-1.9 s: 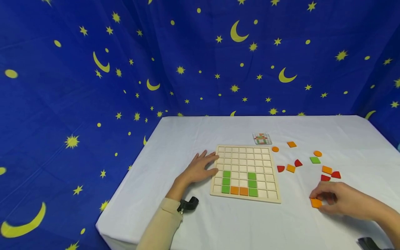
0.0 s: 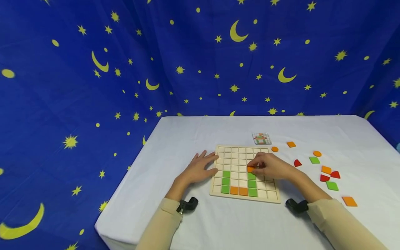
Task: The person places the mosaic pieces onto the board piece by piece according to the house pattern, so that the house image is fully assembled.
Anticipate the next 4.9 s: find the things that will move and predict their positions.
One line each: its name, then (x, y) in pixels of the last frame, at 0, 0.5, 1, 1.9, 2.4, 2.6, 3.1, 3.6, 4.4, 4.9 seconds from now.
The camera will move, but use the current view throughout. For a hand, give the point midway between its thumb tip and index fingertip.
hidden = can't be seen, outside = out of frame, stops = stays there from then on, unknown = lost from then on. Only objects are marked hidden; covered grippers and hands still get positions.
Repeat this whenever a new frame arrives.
red quarter-circle tile: hidden hidden hidden (280, 169) (280, 168) (280, 168) (281, 169) (268, 167) (258, 169) (259, 169)
right hand: (248, 170) (262, 166) (257, 174) (277, 172) (276, 170) (278, 170) (277, 170) (266, 168) (257, 169) (279, 168)

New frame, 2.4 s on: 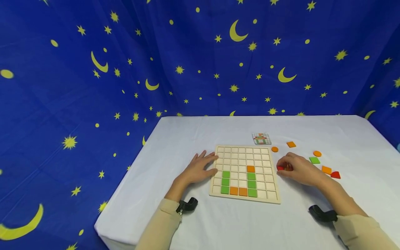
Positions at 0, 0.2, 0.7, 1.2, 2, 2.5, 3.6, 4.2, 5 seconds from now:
red quarter-circle tile: (280, 168) (280, 169) (281, 170) (268, 167) (258, 169) stops
right hand: (276, 170) (278, 171) (277, 171) (266, 169) (256, 170) (279, 169) (315, 164) (314, 165) (313, 166)

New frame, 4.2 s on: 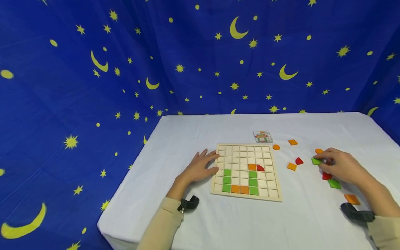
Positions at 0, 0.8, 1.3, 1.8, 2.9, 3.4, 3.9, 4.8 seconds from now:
orange square tile: hidden hidden (329, 167) (308, 161) (257, 160) (243, 165) stops
right hand: (315, 163) (314, 164) (321, 168) (300, 162) (251, 161) (238, 167) (242, 167) (289, 167)

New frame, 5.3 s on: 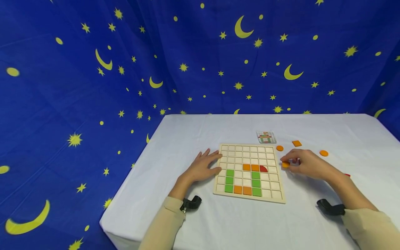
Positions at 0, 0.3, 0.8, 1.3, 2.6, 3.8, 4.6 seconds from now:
orange square tile: (286, 165) (271, 163) (251, 163) (238, 166) stops
right hand: (283, 166) (269, 163) (249, 162) (235, 167) (255, 162) (302, 151) (295, 145)

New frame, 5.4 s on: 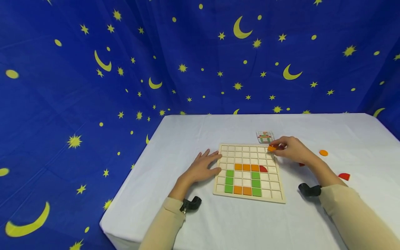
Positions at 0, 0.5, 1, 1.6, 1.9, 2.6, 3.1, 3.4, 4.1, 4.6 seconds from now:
orange square tile: (272, 149) (249, 155) (235, 163) (230, 166) stops
red quarter-circle tile: (302, 165) (302, 165) (302, 165) (302, 165) (302, 165) (302, 165) (303, 163) (303, 163) (298, 162) (272, 157)
right hand: (270, 149) (249, 156) (233, 162) (228, 166) (228, 167) (252, 159) (287, 159) (298, 164) (296, 163) (270, 158)

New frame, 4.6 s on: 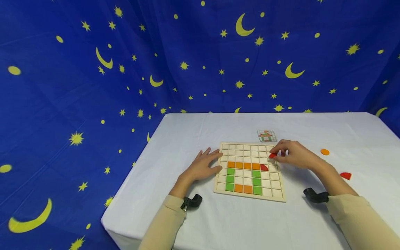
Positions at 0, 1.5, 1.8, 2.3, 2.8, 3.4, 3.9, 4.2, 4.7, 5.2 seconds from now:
green square tile: (322, 162) (322, 162) (322, 162) (322, 162) (322, 162) (322, 162) (322, 162) (322, 162) (322, 162) (303, 160)
red quarter-circle tile: (273, 156) (224, 164) stops
right hand: (271, 157) (222, 166) (220, 167) (224, 166) (237, 160) (265, 157) (293, 159) (309, 161) (320, 164) (301, 161)

